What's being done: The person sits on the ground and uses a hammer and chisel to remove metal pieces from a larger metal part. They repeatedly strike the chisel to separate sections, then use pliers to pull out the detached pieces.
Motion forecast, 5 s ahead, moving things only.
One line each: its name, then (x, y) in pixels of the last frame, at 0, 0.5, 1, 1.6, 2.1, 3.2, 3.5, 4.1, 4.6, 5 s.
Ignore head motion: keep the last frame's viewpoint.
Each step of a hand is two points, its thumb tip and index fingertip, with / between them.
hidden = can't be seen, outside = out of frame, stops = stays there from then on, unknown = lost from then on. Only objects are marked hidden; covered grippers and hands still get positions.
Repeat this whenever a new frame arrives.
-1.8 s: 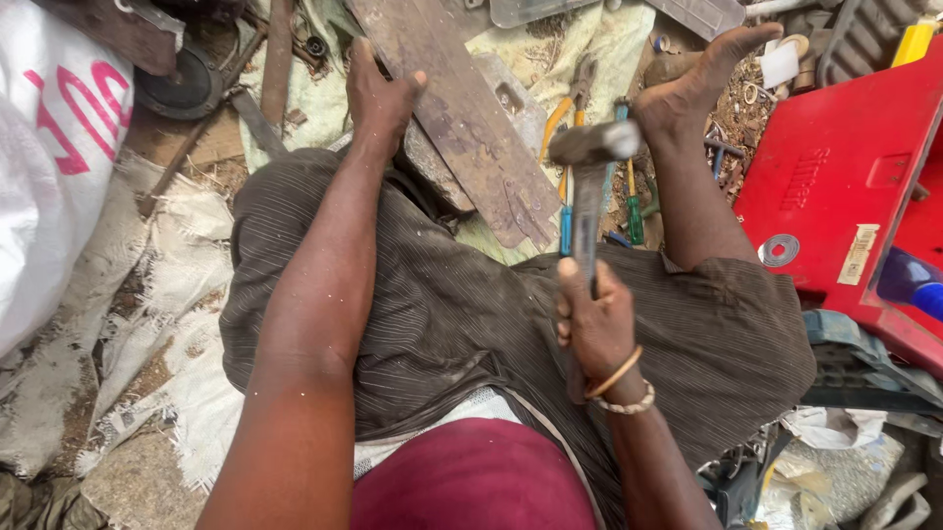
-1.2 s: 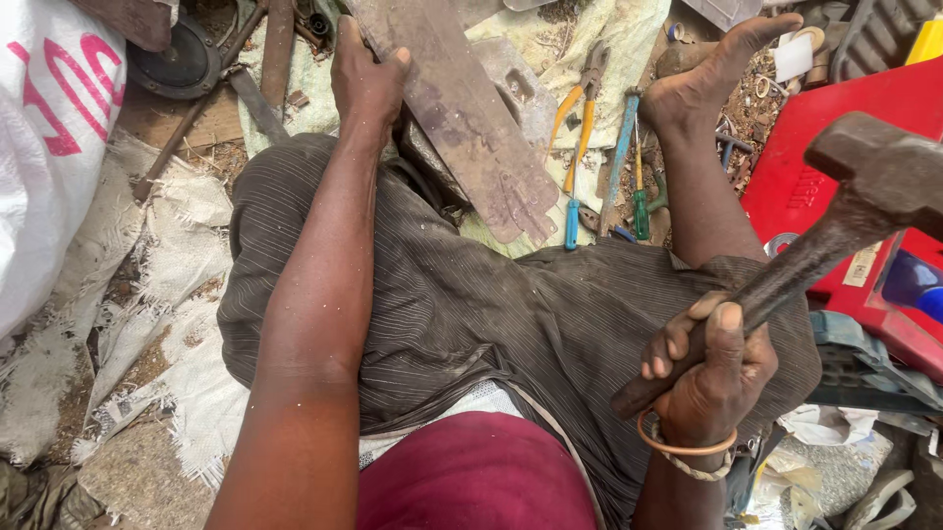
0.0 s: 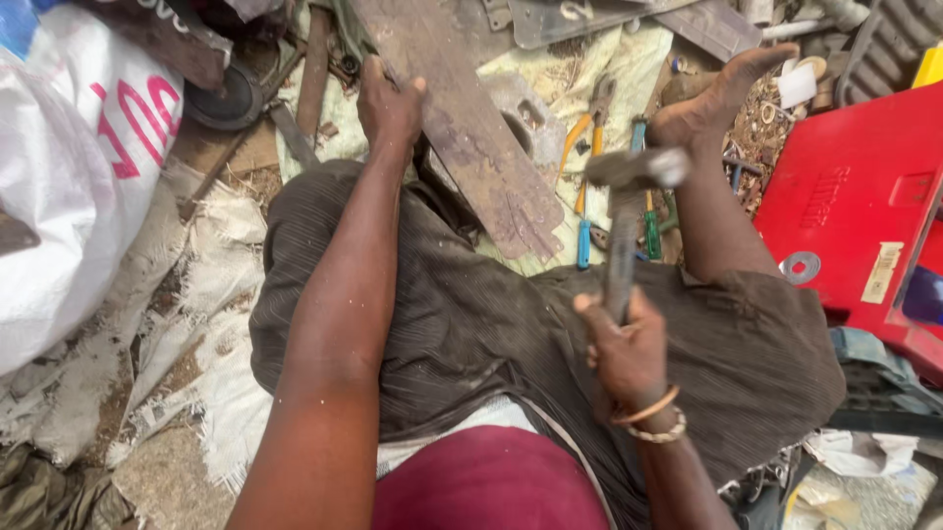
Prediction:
steel hammer: (622, 258) (549, 263) (551, 230) (581, 263) (569, 267) (543, 317) stops
long brown metal fan blade: (457, 96) (435, 96) (455, 78) (456, 107) (450, 98) (493, 40) (521, 16) (489, 0) outside outside
pointed steel chisel: hidden hidden hidden hidden hidden hidden (271, 23) (323, 50) (383, 62) (389, 48)
left hand: (415, 63)/(360, 34) (413, 55)/(361, 23) (419, 64)/(364, 33) (414, 60)/(359, 29) (407, 60)/(356, 32) (358, 121)/(358, 116) outside (281, 0)/(301, 8) outside/(378, 23) outside/(389, 9)
right hand: (585, 294)/(596, 306) (544, 301)/(555, 306) (532, 288)/(550, 298) (551, 299)/(567, 310) (540, 287)/(558, 296) (562, 205)/(578, 180) (641, 134)/(658, 112) (555, 160)/(595, 130) (610, 153)/(619, 132) (532, 166)/(534, 131)

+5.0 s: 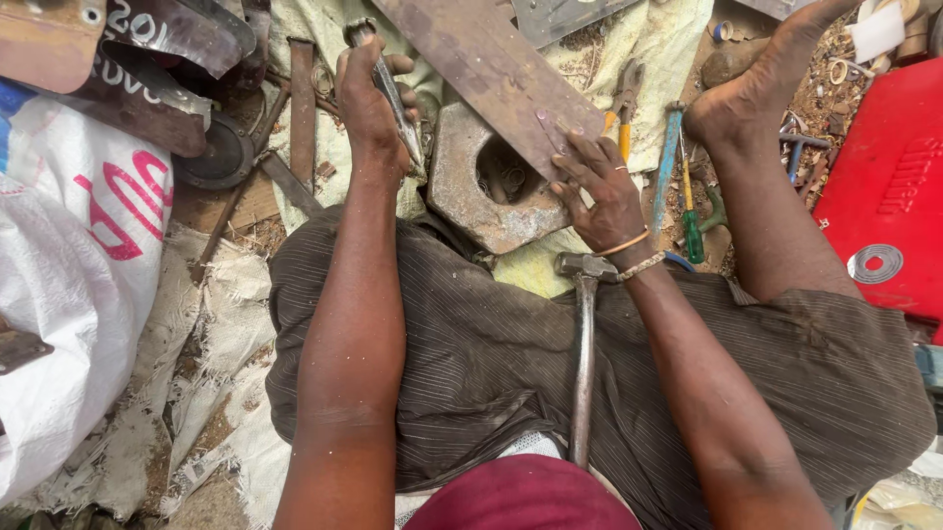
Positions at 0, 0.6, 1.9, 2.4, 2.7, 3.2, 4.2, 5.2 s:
steel hammer: (585, 346) (585, 346) (585, 346) (585, 346) (585, 346) (626, 316) (914, 173) (643, 318)
long brown metal fan blade: (464, 44) (518, 45) (473, 21) stops
pointed steel chisel: (387, 96) (418, 75) (572, 61) (565, 59) (574, 77) (584, 71) (593, 81) (529, 47)
left hand: (374, 46)/(382, 52) (397, 28)/(399, 14) (592, 81)/(589, 58) (584, 79)/(578, 49) (587, 99)/(591, 71) (598, 103)/(598, 89) (597, 106)/(597, 100) (543, 36)/(541, 47)
right hand: (561, 195)/(559, 160) (627, 150)/(603, 129) (518, 184)/(565, 101) (515, 184)/(562, 101) (548, 197)/(601, 135) (613, 296)/(608, 290) (738, 176)/(758, 166) (619, 311)/(620, 331)

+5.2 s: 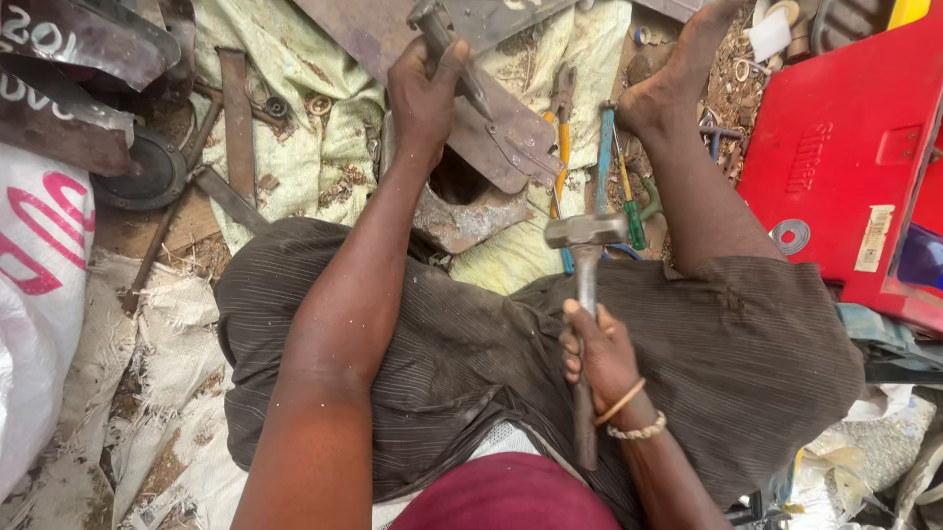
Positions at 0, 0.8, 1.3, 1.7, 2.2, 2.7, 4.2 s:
steel hammer: (586, 312) (565, 315) stops
long brown metal fan blade: (390, 44) (409, 57) (465, 84) (434, 65) (402, 45) (403, 59) outside
pointed steel chisel: (452, 62) (413, 51) (395, 24) (358, 94) (314, 86) (353, 90) outside
left hand: (464, 51)/(464, 61) (420, 37)/(417, 34) (412, 16)/(418, 27) (352, 67)/(355, 84) (296, 57)/(311, 64) (342, 61)/(352, 70) outside
right hand: (569, 309)/(573, 328) (543, 186)/(559, 168) (590, 186)/(598, 162) unknown

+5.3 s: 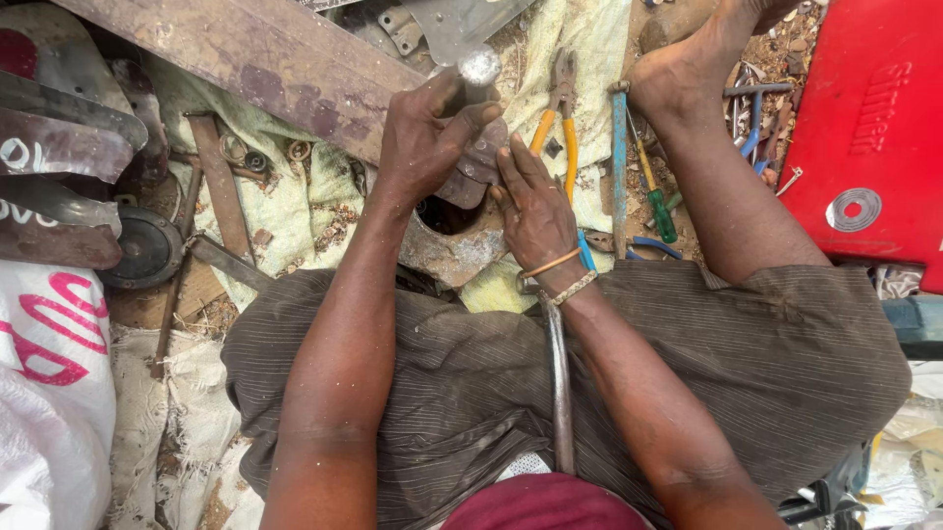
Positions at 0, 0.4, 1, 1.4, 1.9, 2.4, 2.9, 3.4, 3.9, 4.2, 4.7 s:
steel hammer: (558, 368) (558, 368) (558, 368) (553, 360) (605, 363) (720, 168) (870, 189) (875, 206) (548, 364) (547, 359) (555, 355)
long brown metal fan blade: (287, 71) (263, 82) (265, 92) (246, 131) stops
pointed steel chisel: (471, 96) (479, 100) (483, 103) (496, 107) (498, 100) (505, 105) (510, 102) (507, 104) (441, 87) (458, 98) (462, 83)
left hand: (497, 106)/(488, 101) (503, 115)/(493, 108) (506, 121)/(499, 109) (513, 130)/(511, 118) (513, 126)/(508, 115) (509, 132)/(507, 124) (516, 126)/(513, 120) (519, 133)/(512, 105) (447, 72)/(451, 64) (471, 90)/(469, 76) (475, 81)/(476, 75)
right hand: (494, 194)/(499, 151) (492, 196)/(498, 151) (491, 198)/(496, 152) (533, 292)/(562, 270) (585, 317)/(586, 288) (575, 200)/(597, 199) (624, 159)/(653, 134) (754, 131)/(782, 135) (528, 353)/(545, 347) (523, 351)/(538, 345) (537, 331)/(561, 311)

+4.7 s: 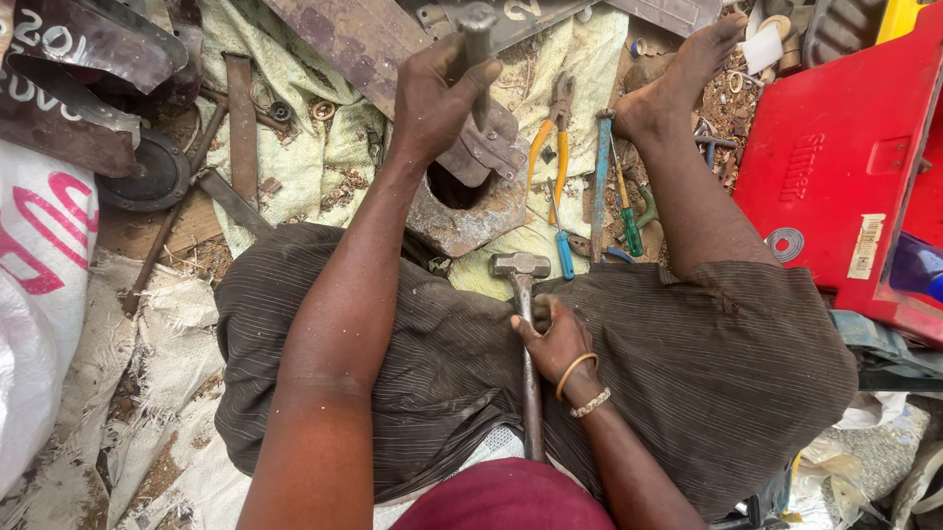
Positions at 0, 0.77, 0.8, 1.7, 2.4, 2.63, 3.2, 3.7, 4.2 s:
long brown metal fan blade: (361, 44) (369, 35) (369, 30) (342, 41) (326, 38) (311, 21) (358, 42) (330, 15) (316, 6)
pointed steel chisel: (477, 66) (468, 82) (465, 78) (473, 80) (460, 81) (459, 82) (436, 74) (410, 42) (448, 14)
blue-handled screwdriver: (561, 238) (561, 238) (550, 209) (516, 142) (537, 145) (549, 159) (575, 190) stops
left hand: (491, 64)/(489, 62) (474, 99)/(458, 90) (473, 100)/(457, 91) (477, 103)/(455, 81) (474, 99)/(452, 91) (469, 103)/(451, 90) (461, 91)/(449, 84) (434, 58)/(422, 62) (461, 5)/outside
right hand: (511, 317)/(534, 301) (549, 229)/(564, 214) (546, 230)/(561, 215) (519, 180)/(520, 160) (525, 146)/(526, 132) (485, 120)/(488, 106) (863, 483)/(864, 483) (787, 441)/(796, 432) (512, 162)/(538, 125)

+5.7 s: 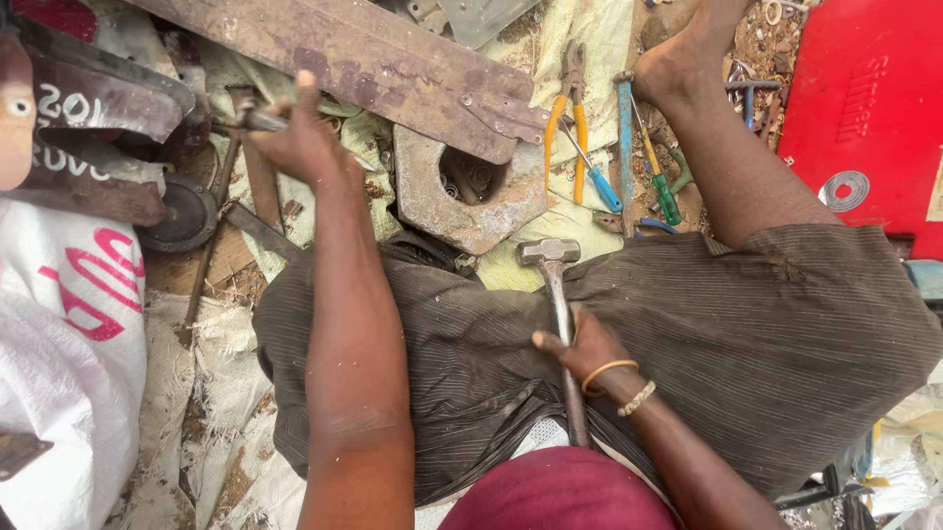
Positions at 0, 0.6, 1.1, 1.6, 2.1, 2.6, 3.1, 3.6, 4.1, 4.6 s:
steel hammer: (563, 324) (705, 199) (549, 180) (548, 201) (550, 200) (548, 200) (705, 166) (629, 171) (623, 142) (586, 181)
long brown metal fan blade: (339, 52) (367, 66) (365, 62) (368, 50) (334, 59) stops
pointed steel chisel: (295, 132) (323, 106) (320, 96) (315, 93) (504, 68) (498, 68) (528, 83) (515, 102) (511, 72) (510, 102)
left hand: (310, 77)/(267, 86) (349, 79)/(305, 74) (345, 69)/(308, 73) (336, 78)/(302, 85) (530, 71)/(530, 70) (521, 81)/(519, 71) (539, 105)/(540, 73) (540, 98)/(544, 86) (544, 106)/(543, 79) (519, 120)/(518, 95)
right hand: (541, 321)/(563, 317) (620, 250)/(675, 198) (552, 220)/(587, 166) (542, 247)/(569, 205) (541, 241)/(568, 203) (541, 243)/(567, 205) (672, 231)/(688, 203) (634, 227)/(664, 174) (623, 215)/(639, 177) (598, 245)/(623, 207)

